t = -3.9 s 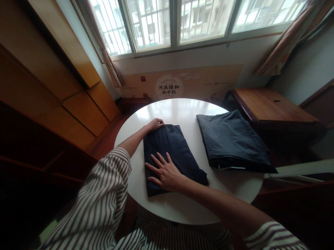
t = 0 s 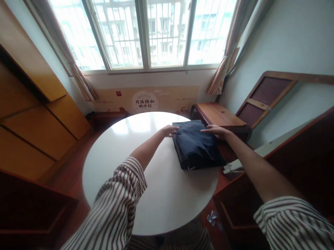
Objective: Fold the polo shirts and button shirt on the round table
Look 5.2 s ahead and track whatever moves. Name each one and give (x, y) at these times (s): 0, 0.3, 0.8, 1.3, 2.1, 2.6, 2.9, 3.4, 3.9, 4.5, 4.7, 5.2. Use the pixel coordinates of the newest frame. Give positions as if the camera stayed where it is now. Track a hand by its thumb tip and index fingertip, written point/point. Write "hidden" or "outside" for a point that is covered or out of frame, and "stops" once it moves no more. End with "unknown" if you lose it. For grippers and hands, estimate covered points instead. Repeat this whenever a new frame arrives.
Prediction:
left hand: (181, 127)/(178, 127) (187, 131)/(184, 130) (201, 172)/(199, 154) (183, 177)/(183, 176) (146, 163)/(145, 147) unknown
right hand: (199, 128)/(203, 125) (199, 127)/(202, 119) (169, 131)/(170, 126) (157, 126)/(158, 118) (151, 166)/(152, 149) (151, 171)/(157, 150) stops

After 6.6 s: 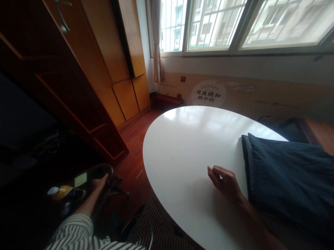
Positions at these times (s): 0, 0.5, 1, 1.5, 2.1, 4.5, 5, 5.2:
smartphone: hidden hidden (117, 177) (124, 176) (125, 174) hidden hidden hidden
right hand: (208, 169)/(217, 181) (193, 185)/(200, 197) (130, 213)/(123, 198) (129, 198)/(124, 182) (131, 204)/(124, 190) outside/(207, 237) outside/(330, 230) outside

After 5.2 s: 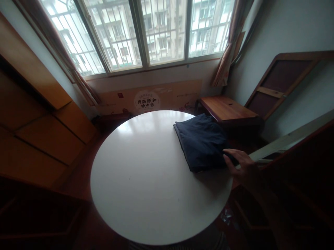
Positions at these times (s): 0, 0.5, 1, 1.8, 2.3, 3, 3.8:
navy blue shirt: (202, 142) (202, 142) (202, 142) (205, 140) (160, 182) (144, 113) (134, 148)
right hand: (225, 155)/(222, 150) (209, 143)/(219, 136) (193, 144)/(195, 136) (193, 142)/(192, 142) (168, 185)/(168, 185) (197, 170)/(202, 184) (194, 155)/(194, 155)

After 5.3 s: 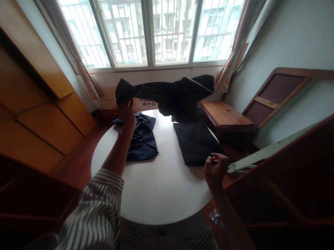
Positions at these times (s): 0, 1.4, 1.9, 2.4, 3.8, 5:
dark grey shirt: (170, 96) (143, 125) stops
black shirt: (197, 144) (168, 123) (126, 140) (126, 140) (126, 140) hidden
black shirt: hidden (191, 149) (191, 149) (191, 144) (118, 125) (128, 144)
left hand: (130, 97)/(139, 97) (144, 110)/(148, 113) (136, 156)/(133, 155) (139, 156)/(136, 156) (123, 152)/(125, 154) unknown
right hand: (210, 157)/(210, 154) (173, 188)/(179, 201) (176, 174)/(179, 181) (186, 153)/(187, 157) (177, 171)/(177, 175) (141, 139)/(137, 133)

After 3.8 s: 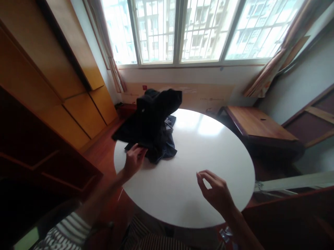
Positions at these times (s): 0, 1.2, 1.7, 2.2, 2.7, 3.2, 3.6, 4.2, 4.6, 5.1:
black shirt: (148, 119) (148, 138) (152, 136) (155, 135) (155, 135) (150, 123) (149, 121) stops
right hand: (198, 176)/(197, 181) (160, 136)/(157, 129) unknown

